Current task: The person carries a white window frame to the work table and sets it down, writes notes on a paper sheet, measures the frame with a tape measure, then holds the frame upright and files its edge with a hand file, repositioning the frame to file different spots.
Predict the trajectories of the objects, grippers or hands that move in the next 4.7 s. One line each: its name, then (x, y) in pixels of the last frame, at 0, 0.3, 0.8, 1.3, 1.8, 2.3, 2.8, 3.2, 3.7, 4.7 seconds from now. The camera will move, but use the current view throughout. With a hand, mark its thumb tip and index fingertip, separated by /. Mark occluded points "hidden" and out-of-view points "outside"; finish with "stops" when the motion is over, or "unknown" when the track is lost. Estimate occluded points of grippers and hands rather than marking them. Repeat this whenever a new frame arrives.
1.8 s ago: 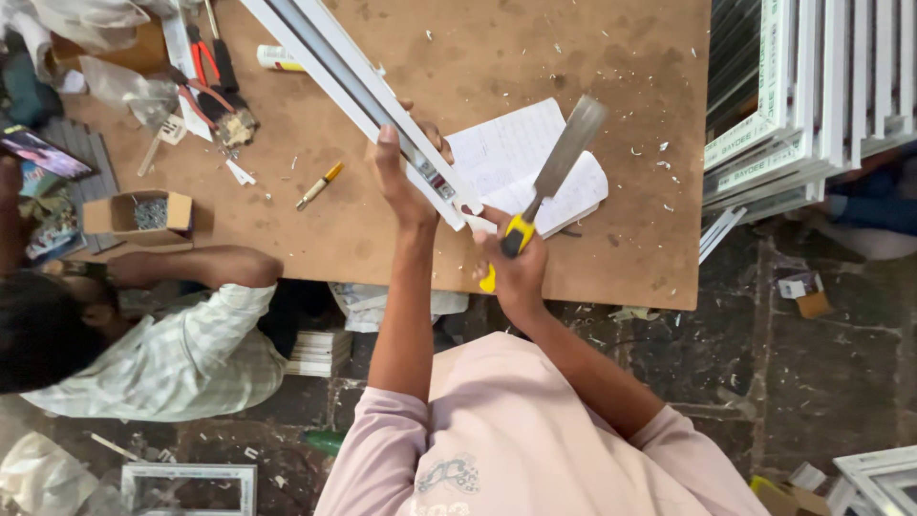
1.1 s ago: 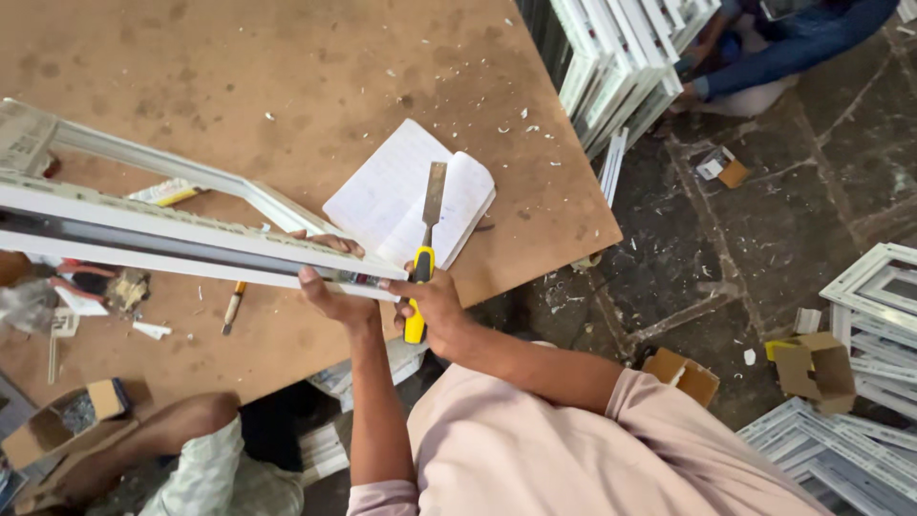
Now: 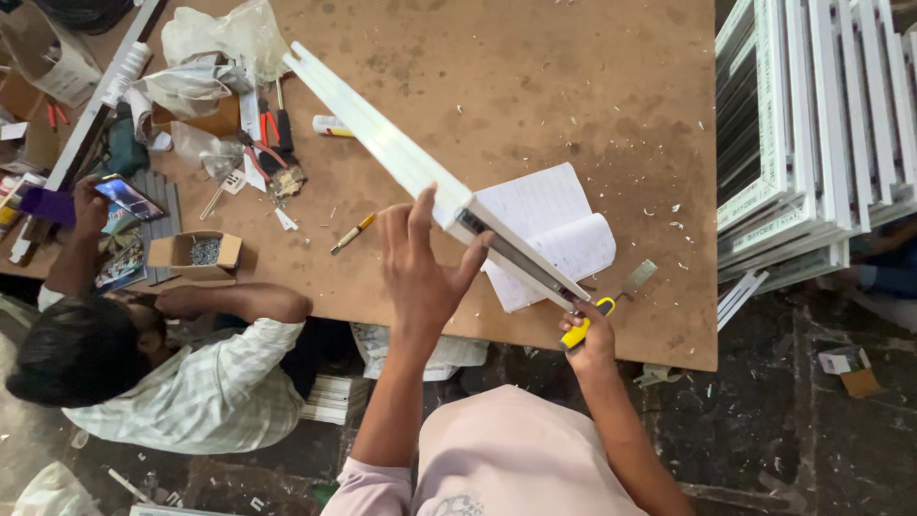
white window frame: (430, 179) (414, 204) (456, 207) (414, 130) (369, 133) (361, 96) (380, 203) (361, 208) (372, 204) (399, 157)
hand file with yellow and black handle: (609, 304) (626, 291) (672, 125) (596, 222) (569, 306) (535, 302) (551, 283) (530, 278) (536, 285) (541, 291)
left hand: (489, 234)/(426, 184) (474, 298)/(450, 231) (471, 272)/(470, 239) (457, 131)/(389, 85) (407, 177)/(329, 139) (409, 146)/(343, 119) (466, 293)/(372, 237) (444, 283)/(355, 236) (321, 143)/(259, 110) (486, 254)/(434, 220)
right hand: (578, 303)/(584, 302) (595, 289)/(603, 290) (645, 148)/(653, 151) (590, 239)/(582, 244) (554, 328)/(557, 325) (524, 334)/(520, 319) (531, 318)/(525, 306) (509, 335)/(516, 315) (507, 345)/(513, 322) (511, 331)/(520, 316)

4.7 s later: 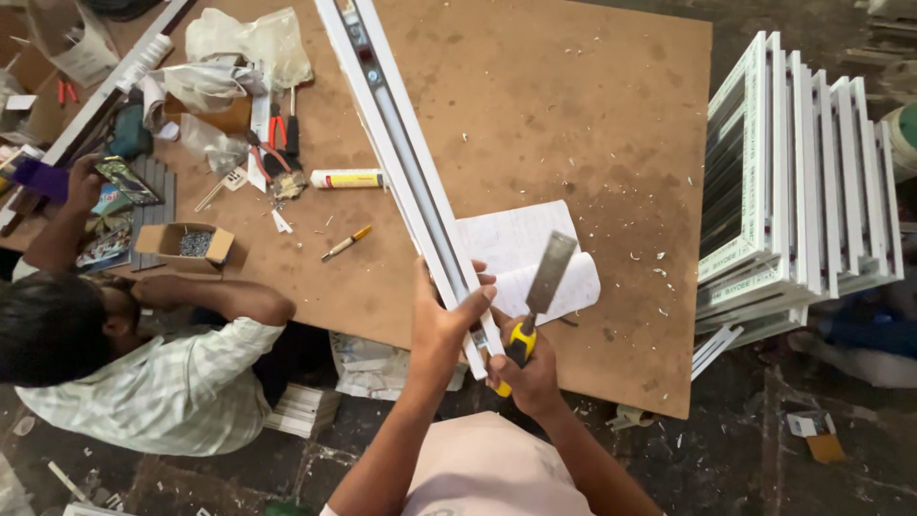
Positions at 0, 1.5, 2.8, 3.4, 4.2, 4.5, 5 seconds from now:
white window frame: (408, 179) (426, 175) (412, 205) (409, 200) (413, 191) (408, 181) (405, 174)
hand file with yellow and black handle: (529, 322) (530, 401) (526, 424) (508, 429) (497, 420) (496, 411) (498, 402)
left hand: (482, 281)/(435, 242) (467, 214)/(436, 174) (433, 224)/(426, 215) (427, 219)/(424, 208) (424, 214)/(424, 209) (419, 207)/(422, 203) (418, 202)/(419, 193)
right hand: (497, 358)/(506, 345) (554, 434)/(535, 406) (547, 447)/(526, 424) (529, 459)/(510, 439) (521, 452)/(501, 428) (519, 443)/(501, 421) (519, 431)/(502, 413)

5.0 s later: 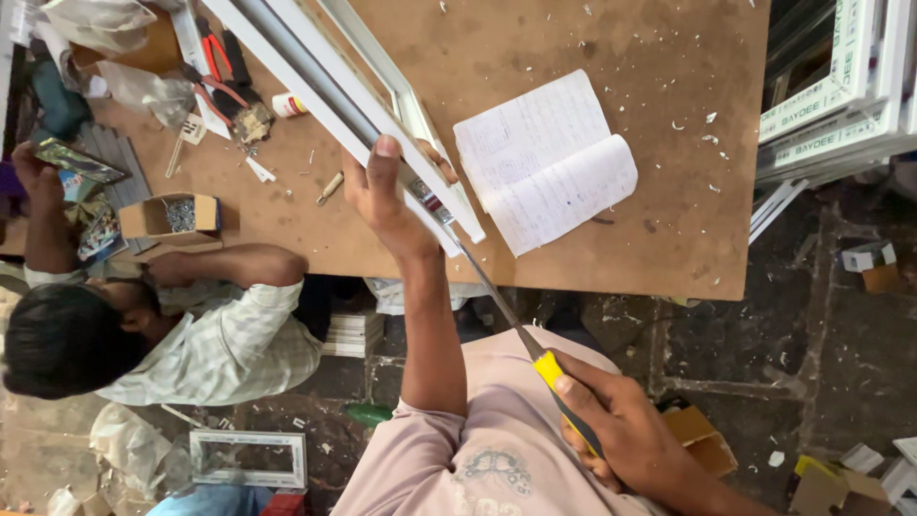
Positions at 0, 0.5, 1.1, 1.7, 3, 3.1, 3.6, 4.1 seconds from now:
white window frame: (358, 100) (343, 99) (347, 117) (354, 100) (308, 108) (300, 105) (274, 112) (307, 107)
hand file with yellow and black handle: (534, 347) (565, 344) (547, 342) (542, 346) (506, 349) (504, 346) (508, 343) (509, 326)
left hand: (385, 140)/(387, 120) (387, 143)/(386, 123) (373, 151)/(380, 137) (392, 123)/(412, 135) (348, 141)/(382, 151) (342, 142)/(374, 152) (327, 160)/(364, 158) (325, 127)/(357, 131)
right hand: (563, 381)/(541, 353) (594, 370)/(571, 348) (575, 368)/(551, 347) (576, 377)/(552, 354) (534, 385)/(518, 361) (531, 383)/(517, 358) (534, 375)/(520, 347) (540, 356)/(520, 333)

